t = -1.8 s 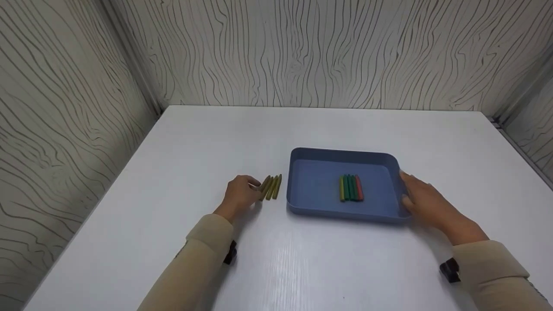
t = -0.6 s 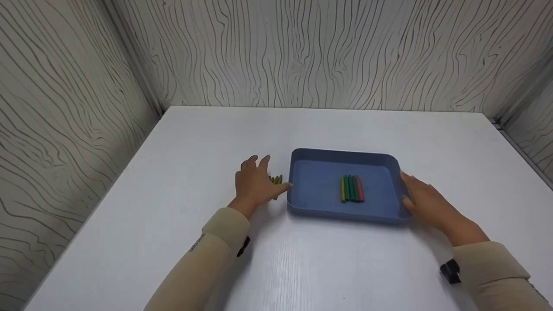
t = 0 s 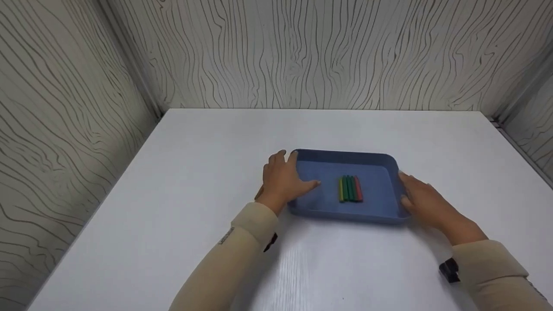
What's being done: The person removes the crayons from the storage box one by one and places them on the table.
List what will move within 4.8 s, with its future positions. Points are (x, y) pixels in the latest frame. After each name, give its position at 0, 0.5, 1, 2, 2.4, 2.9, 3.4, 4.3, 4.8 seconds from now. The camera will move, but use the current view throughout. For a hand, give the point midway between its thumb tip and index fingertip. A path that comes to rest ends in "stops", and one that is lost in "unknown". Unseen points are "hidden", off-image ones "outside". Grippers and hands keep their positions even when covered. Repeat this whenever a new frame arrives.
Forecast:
yellow crayon: (340, 190) (340, 190) (340, 190) (341, 189) (340, 189) (337, 185) (325, 167) (265, 171) (259, 185)
left hand: (313, 173) (334, 182) (343, 191) (347, 200) (346, 199) (343, 195) (330, 179) (271, 183) (262, 195)

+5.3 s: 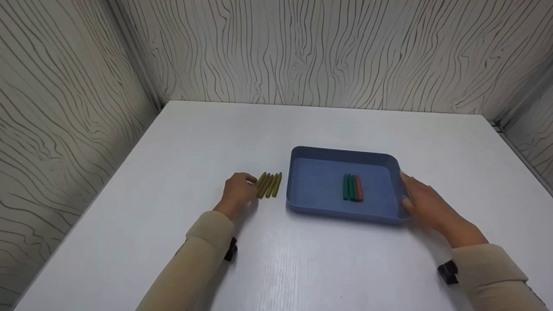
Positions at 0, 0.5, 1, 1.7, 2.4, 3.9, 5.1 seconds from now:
left hand: (261, 193) (266, 184) (274, 175) (302, 164) (334, 176) (352, 199) (344, 190)

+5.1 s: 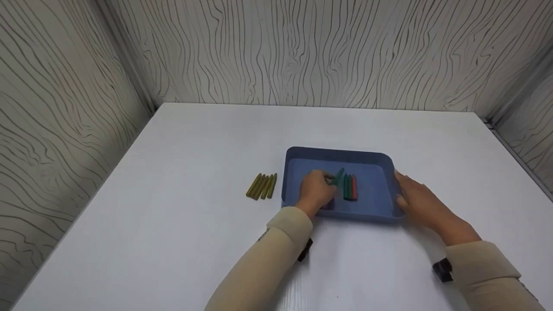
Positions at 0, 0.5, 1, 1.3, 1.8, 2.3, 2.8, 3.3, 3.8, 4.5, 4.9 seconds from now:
green crayon: (338, 178) (318, 167) (285, 167) (265, 168) (247, 175) (249, 181) stops
left hand: (339, 189) (320, 180) (286, 182) (267, 182) (250, 188) (249, 193) (252, 191) (256, 182) (262, 170) (298, 165) (318, 169)

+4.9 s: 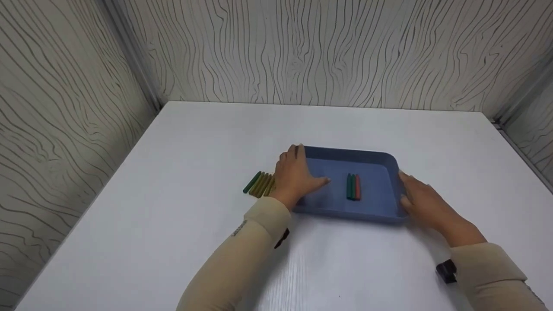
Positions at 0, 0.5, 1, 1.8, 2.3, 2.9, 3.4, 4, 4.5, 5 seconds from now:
green crayon: (349, 186) (349, 186) (349, 186) (349, 186) (348, 185) (341, 180) (304, 164) (266, 162) (249, 173) (249, 178)
left hand: (321, 168) (341, 179) (350, 189) (360, 199) (354, 199) (344, 190) (310, 172) (271, 174) (253, 184) (252, 187)

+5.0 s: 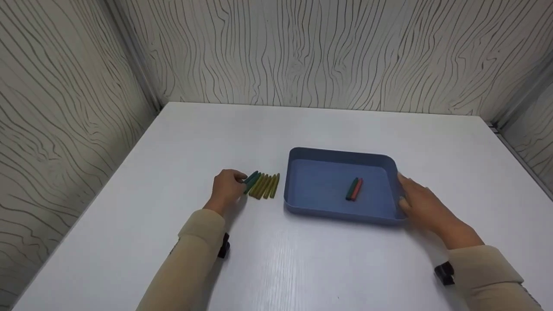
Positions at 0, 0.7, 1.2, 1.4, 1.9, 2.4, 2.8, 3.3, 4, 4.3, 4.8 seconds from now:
left hand: (251, 188) (255, 182) (263, 172) (273, 167) (307, 165) (334, 176) (348, 187) (355, 195) (357, 201) (354, 200) (344, 193)

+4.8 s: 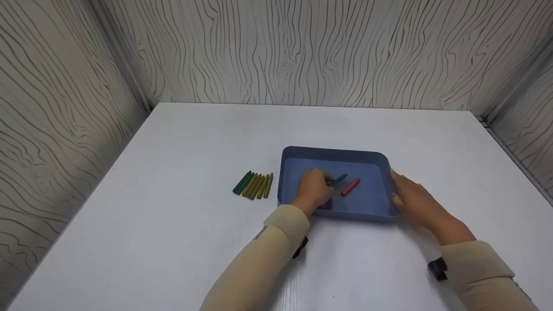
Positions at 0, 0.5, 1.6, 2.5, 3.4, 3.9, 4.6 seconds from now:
green crayon: (337, 181) (300, 166) (237, 173) (237, 181) stops
left hand: (338, 191) (305, 175) (241, 186) (245, 179) (286, 160) (320, 165) (348, 184)

